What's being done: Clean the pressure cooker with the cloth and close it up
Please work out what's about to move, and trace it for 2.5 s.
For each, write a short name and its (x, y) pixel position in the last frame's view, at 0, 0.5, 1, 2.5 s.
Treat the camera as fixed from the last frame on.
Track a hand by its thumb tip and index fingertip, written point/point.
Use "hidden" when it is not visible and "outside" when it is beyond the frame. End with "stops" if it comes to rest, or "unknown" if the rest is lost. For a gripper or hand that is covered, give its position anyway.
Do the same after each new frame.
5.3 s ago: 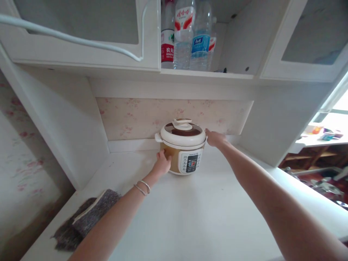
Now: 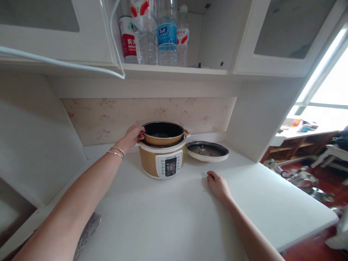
gold inner pot with black lining: (163, 135) (157, 124) (91, 128) (94, 175)
gray cloth: (89, 230) (89, 230) (89, 230) outside
left hand: (145, 131)/(142, 129) (135, 118)/(130, 119) (54, 127)/(42, 129) (71, 177)/(71, 180)
right hand: (210, 176)/(206, 174) (210, 176)/(206, 174) (209, 177)/(206, 175) outside/(32, 256)

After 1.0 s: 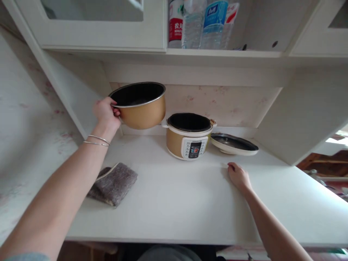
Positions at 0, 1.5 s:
gold inner pot with black lining: (139, 105) (134, 144)
gray cloth: (113, 183) (106, 185)
left hand: (115, 102)/(109, 103) (119, 143)/(119, 145)
right hand: (230, 166)/(227, 164) (99, 199)/(106, 182)

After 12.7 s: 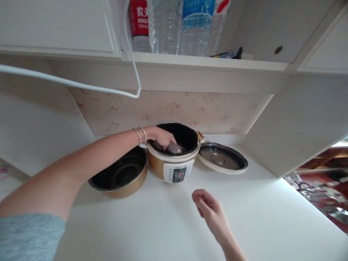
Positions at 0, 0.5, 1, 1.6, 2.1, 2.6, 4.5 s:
gray cloth: (172, 148) (185, 134) (166, 145) (187, 140) (176, 137) (168, 142) (164, 145)
left hand: (168, 150)/(177, 149) (183, 135)/(188, 135) (170, 149)/(172, 147) (190, 142)/(193, 141) (169, 133)/(171, 137) (167, 139)/(166, 137) (178, 143)/(181, 142)
right hand: (195, 194)/(193, 199) (191, 208)/(188, 213) (188, 210)/(186, 214) (190, 212)/(186, 215) (189, 212)/(186, 215) (189, 213)/(185, 216) (185, 215)/(183, 219)

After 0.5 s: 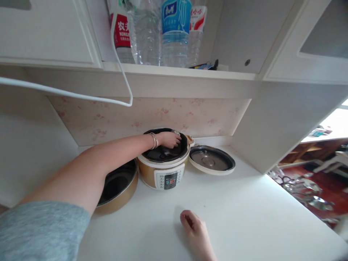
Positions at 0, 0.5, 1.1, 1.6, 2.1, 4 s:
gray cloth: (175, 139) (156, 151) (177, 145) (166, 143) (159, 148) (154, 151)
left hand: (173, 140)/(178, 140) (160, 155)/(162, 153) (180, 147)/(183, 146) (159, 139)/(162, 143) (157, 145)/(156, 144) (168, 149)/(171, 147)
right hand: (183, 215)/(181, 221) (181, 218)/(179, 223) (183, 220)/(180, 224) (182, 221)/(179, 224) (182, 222)/(178, 225) (178, 224)/(176, 228)

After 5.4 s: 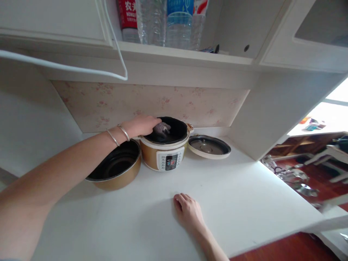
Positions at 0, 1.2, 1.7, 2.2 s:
gray cloth: (162, 130) (187, 198) (203, 199) (203, 199)
left hand: (153, 126)/(160, 125) (184, 219)/(194, 209) unknown
right hand: (177, 200)/(175, 203) (147, 260)/(146, 260) (140, 202)/(142, 201) (129, 162)/(135, 169)

